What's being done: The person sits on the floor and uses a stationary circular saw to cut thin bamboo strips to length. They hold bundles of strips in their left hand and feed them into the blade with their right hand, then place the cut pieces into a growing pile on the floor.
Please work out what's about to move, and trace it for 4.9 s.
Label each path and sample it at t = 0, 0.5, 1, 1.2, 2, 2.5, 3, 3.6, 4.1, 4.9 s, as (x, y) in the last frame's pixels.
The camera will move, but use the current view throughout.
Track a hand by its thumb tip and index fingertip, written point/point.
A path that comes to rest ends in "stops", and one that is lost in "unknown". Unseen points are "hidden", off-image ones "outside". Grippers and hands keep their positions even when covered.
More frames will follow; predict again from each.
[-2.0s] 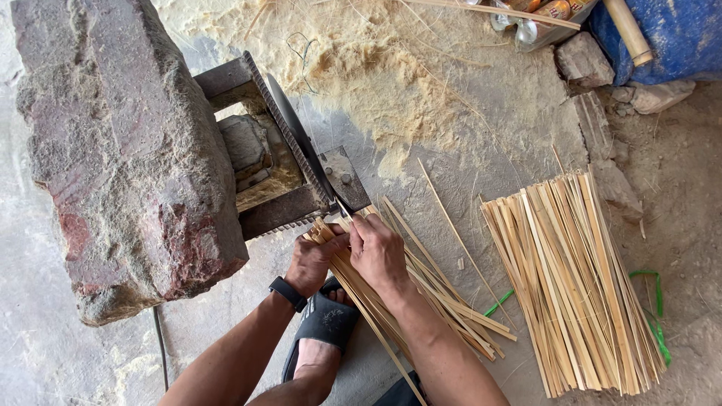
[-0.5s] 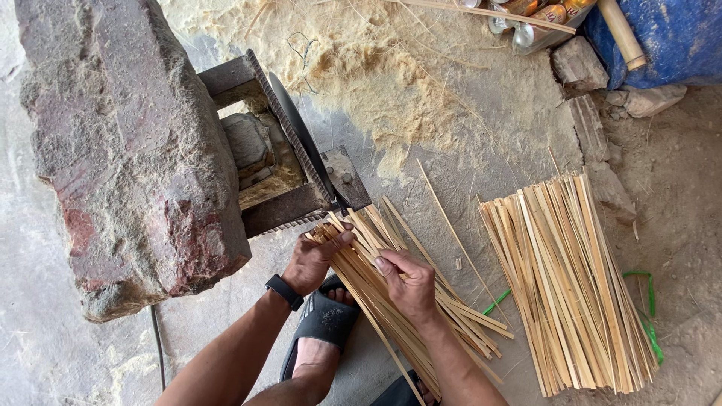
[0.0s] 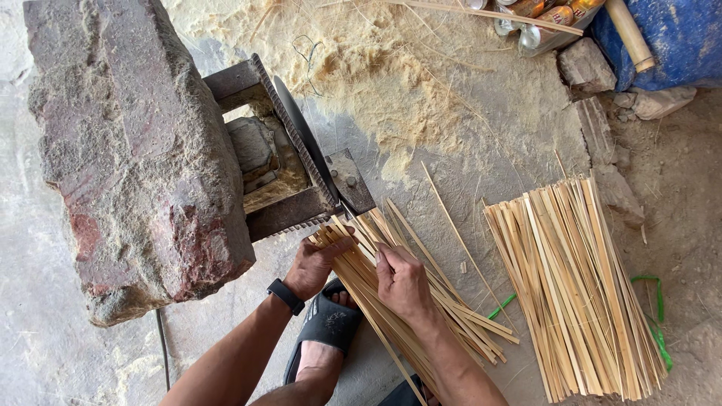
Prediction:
right hand: (377, 256)/(377, 246) (361, 233)/(359, 236) (384, 261)/(383, 253) (387, 259)/(387, 249) (388, 267)/(392, 253) (368, 240)/(368, 225) (389, 268)/(393, 256) (356, 229)/(357, 224) (386, 264)/(383, 259) (383, 267)/(388, 257)

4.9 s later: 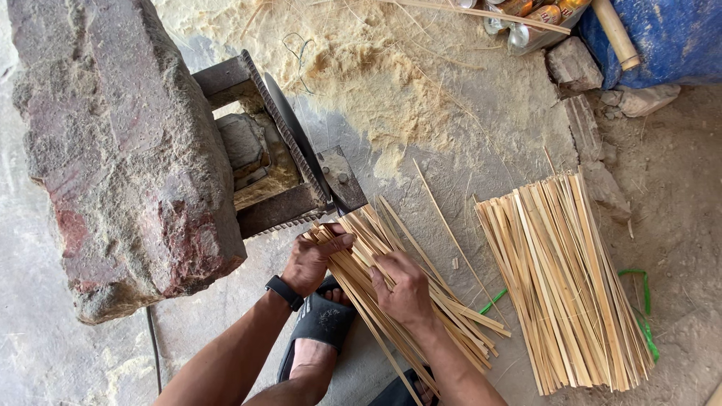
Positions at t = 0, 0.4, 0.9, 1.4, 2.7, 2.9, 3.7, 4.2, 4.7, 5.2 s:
right hand: (376, 264)/(381, 254) (355, 233)/(355, 224) (375, 268)/(376, 259) (356, 233)/(356, 231) (376, 256)/(378, 247) (372, 257)/(370, 251) (372, 268)/(376, 252) (355, 230)/(354, 230) (379, 269)/(385, 253) (376, 251)/(376, 250)

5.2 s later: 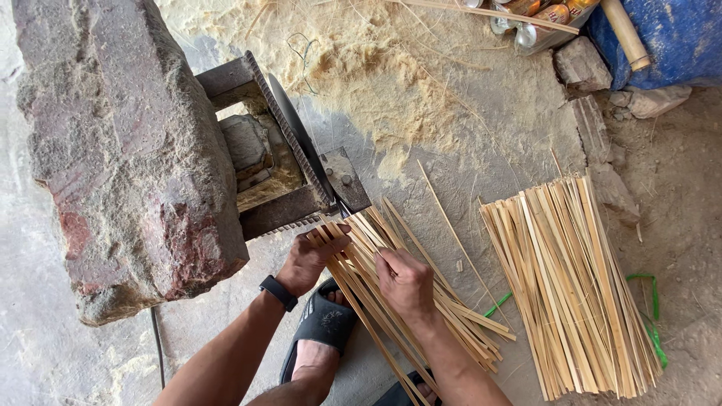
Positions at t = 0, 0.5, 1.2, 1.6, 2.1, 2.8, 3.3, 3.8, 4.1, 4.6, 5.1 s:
right hand: (379, 252)/(378, 252) (355, 232)/(357, 230) (358, 236)/(358, 232) (368, 246)/(368, 246) (369, 244)/(370, 240) (354, 235)/(354, 223) (373, 264)/(371, 254) (359, 239)/(358, 227) (372, 266)/(372, 254) (354, 233)/(355, 224) (377, 273)/(375, 269)

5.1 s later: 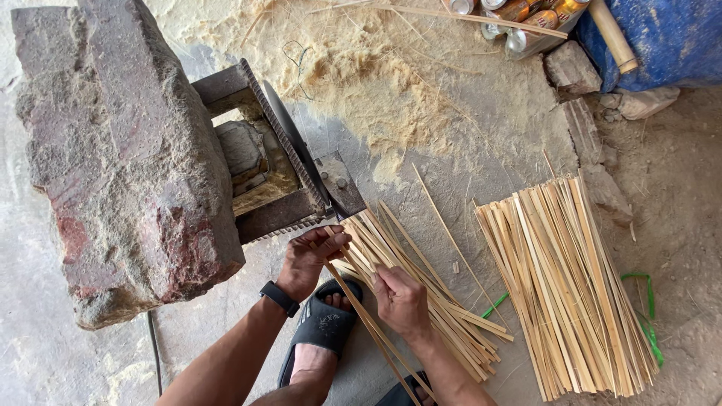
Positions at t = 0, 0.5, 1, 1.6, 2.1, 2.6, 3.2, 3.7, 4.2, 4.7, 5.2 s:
left hand: (339, 238)/(343, 233) (343, 259)/(343, 237) (349, 257)/(348, 250) (355, 269)/(355, 262) (347, 250)/(344, 243) (343, 228)/(352, 235) (349, 247)/(354, 245) (351, 227)/(361, 232) (351, 226)/(360, 225) (372, 256)/(370, 253) (360, 281)/(356, 277)
right hand: (374, 275)/(371, 271) (349, 231)/(349, 239) (372, 277)/(374, 262) (351, 235)/(353, 225) (373, 284)/(379, 268) (356, 232)/(362, 234) (347, 227)/(360, 235) (379, 261)/(378, 249) (360, 239)/(358, 228) (389, 290)/(404, 265) (418, 289)/(435, 264)

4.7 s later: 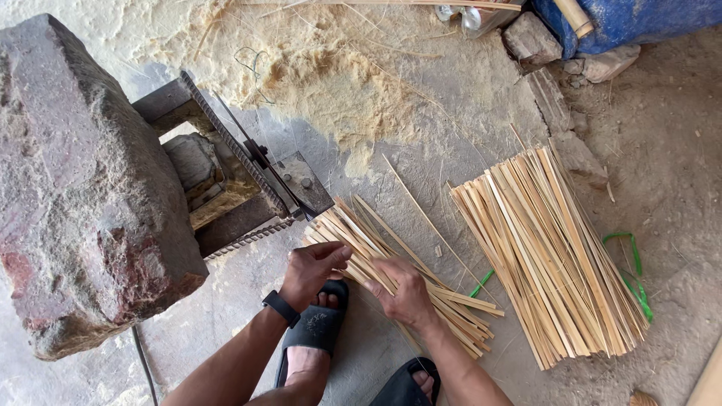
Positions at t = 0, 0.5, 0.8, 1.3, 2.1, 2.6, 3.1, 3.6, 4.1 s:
thick bundle of bamboo strips: hidden hidden hidden (576, 241) (612, 252) (620, 260) (485, 268) (421, 284) (384, 273)
left hand: (344, 252)/(344, 249) (337, 278)/(335, 274) (342, 282)/(339, 276) (335, 285)/(331, 280) (380, 276)/(373, 267) (448, 306)/(429, 270) (477, 243)/(502, 270) (406, 245)/(442, 254) (421, 314)/(405, 252)
right hand: (365, 283)/(379, 257) (400, 278)/(414, 251) (460, 249)/(506, 226) (544, 260)/(584, 237) (595, 266)/(605, 248) (609, 288)/(604, 254) (481, 301)/(488, 272) (411, 322)/(449, 284) (384, 316)/(406, 301)

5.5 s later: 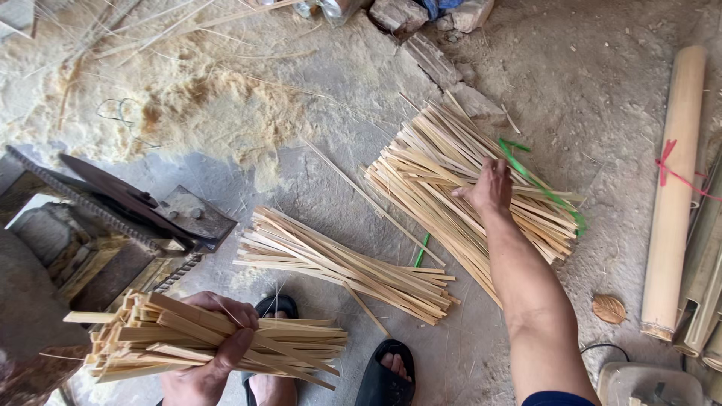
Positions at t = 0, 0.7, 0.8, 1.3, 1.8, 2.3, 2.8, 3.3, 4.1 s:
thick bundle of bamboo strips: (203, 338) (262, 372) (256, 385) (267, 389) (256, 348) (294, 354) (284, 347) (275, 344) (280, 342)
left hand: (247, 335)/(225, 305) outside/(262, 314) outside/(247, 330) outside/(218, 364) (195, 349)/(181, 302) (235, 297)/(240, 284) (226, 295)/(229, 285) stops
right hand: (455, 192)/(484, 161) (270, 385)/(268, 328) (266, 393)/(271, 330) (273, 331)/(285, 315) (293, 366)/(293, 333) (271, 316)/(280, 308) (270, 293)/(271, 287) (236, 276)/(233, 273) (271, 282)/(270, 288)

